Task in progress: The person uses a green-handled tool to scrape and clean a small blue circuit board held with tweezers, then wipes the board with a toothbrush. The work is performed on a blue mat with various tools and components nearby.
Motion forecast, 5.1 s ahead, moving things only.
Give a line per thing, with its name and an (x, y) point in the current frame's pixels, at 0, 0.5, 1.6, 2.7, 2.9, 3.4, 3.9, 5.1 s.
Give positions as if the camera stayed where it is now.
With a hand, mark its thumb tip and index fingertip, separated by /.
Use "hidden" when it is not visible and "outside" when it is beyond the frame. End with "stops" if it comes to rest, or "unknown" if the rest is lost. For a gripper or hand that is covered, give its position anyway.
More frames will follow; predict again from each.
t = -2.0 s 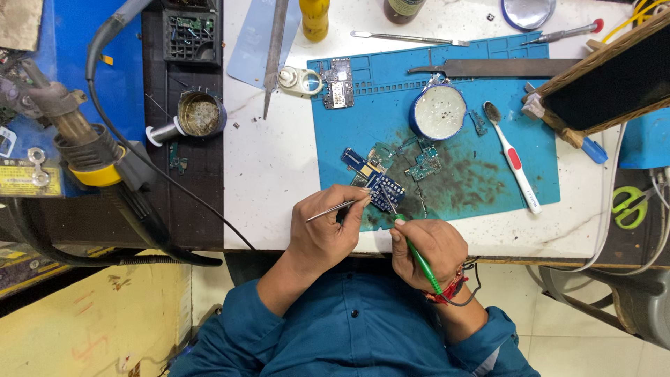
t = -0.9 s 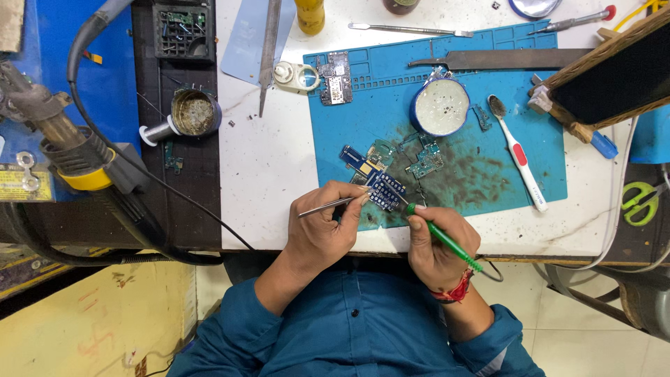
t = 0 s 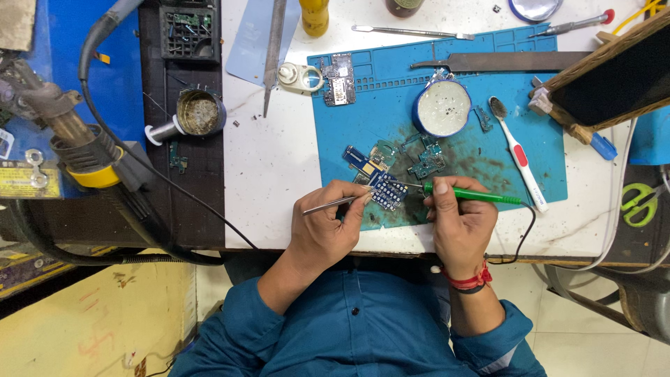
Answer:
green-handled soldering iron: (465, 194) (465, 180) (455, 216) (437, 246) (425, 251) (421, 252) stops
right hand: (437, 174)/(433, 173) (438, 160)/(432, 164) (426, 189)/(428, 181) (410, 218)/(419, 212) (397, 221)/(404, 213) (394, 220)/(402, 212) (390, 220)/(400, 214) (392, 213)/(400, 207)

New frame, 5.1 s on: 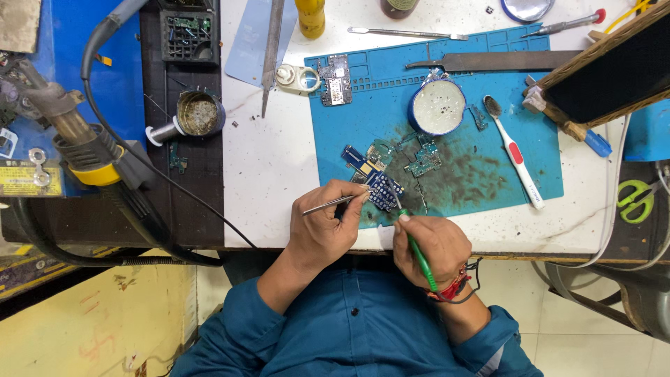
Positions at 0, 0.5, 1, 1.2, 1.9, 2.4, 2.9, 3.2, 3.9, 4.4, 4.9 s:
green-handled soldering iron: (416, 249) (428, 243) (426, 246) (426, 246) (425, 244) (426, 249) stops
right hand: (392, 212)/(399, 206) (397, 211)/(406, 206) (401, 212)/(409, 209) (401, 213)/(410, 210) (398, 212)/(407, 207) (398, 216)/(406, 215) (396, 216)/(404, 212) (398, 215)/(405, 211) (393, 222)/(399, 220) (397, 222)/(404, 221) (397, 224)/(406, 223)

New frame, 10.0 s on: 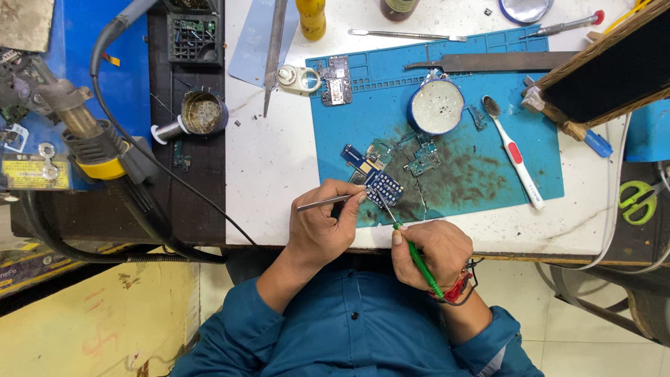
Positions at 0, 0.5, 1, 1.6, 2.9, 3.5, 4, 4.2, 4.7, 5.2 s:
right hand: (396, 227)/(402, 230) (394, 227)/(401, 231) (393, 231)/(399, 233) (391, 224)/(398, 225) (392, 228)/(398, 229) (398, 224)/(408, 221) (392, 227)/(400, 222) (384, 225)/(393, 220) (384, 227)/(392, 223) (383, 225)/(388, 221)

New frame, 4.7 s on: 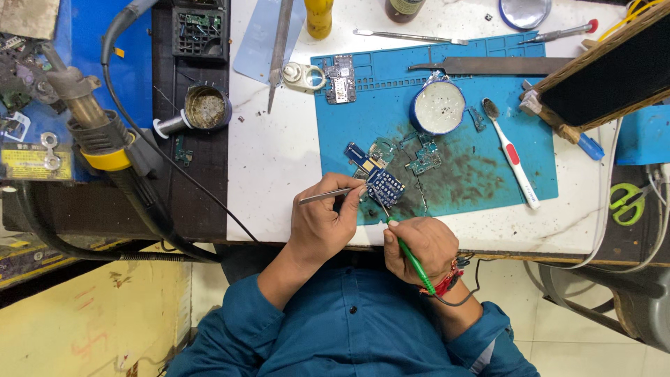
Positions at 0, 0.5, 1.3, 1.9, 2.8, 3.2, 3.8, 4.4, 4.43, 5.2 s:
green-handled soldering iron: (408, 253) (405, 254) (412, 253) (409, 253) (450, 217) (452, 205) (455, 197) (456, 179) stops
right hand: (386, 225)/(394, 221) (385, 223)/(390, 219) (390, 223)/(397, 220) (386, 223)/(392, 218) (426, 198)/(427, 192) (426, 189)/(425, 187) (429, 182)/(426, 183) (429, 168)/(425, 177) (429, 168)/(425, 177) (426, 174)/(419, 180)

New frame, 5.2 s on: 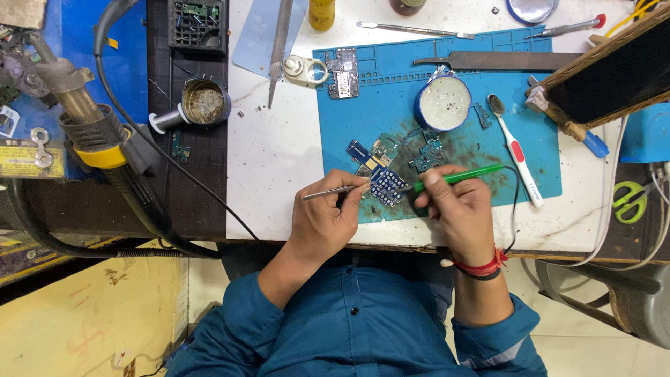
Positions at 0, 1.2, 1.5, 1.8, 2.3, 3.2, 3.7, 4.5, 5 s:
green-handled soldering iron: (454, 178) (431, 243) (429, 242) (427, 244) (426, 243) (425, 244) (436, 240) (426, 232) (411, 213)
metal tweezers: (335, 190) (335, 189) (334, 189) (334, 189) (333, 188) (333, 190) (328, 190) (326, 211) (320, 207)
left hand: (367, 185)/(362, 184) (366, 185)/(360, 182) (366, 184)/(361, 182) (367, 184)/(360, 183) (365, 184)/(360, 182) (366, 184)/(359, 184) (365, 184)/(359, 181) (360, 200)/(356, 190) (356, 197)/(351, 186)
right hand: (429, 172)/(421, 177) (410, 221)/(417, 217) (407, 219)/(413, 216) (405, 221)/(412, 217) (403, 222)/(410, 219) (403, 220)/(410, 217) (415, 213)/(425, 209) (405, 206)/(412, 193) (377, 211)/(405, 181)

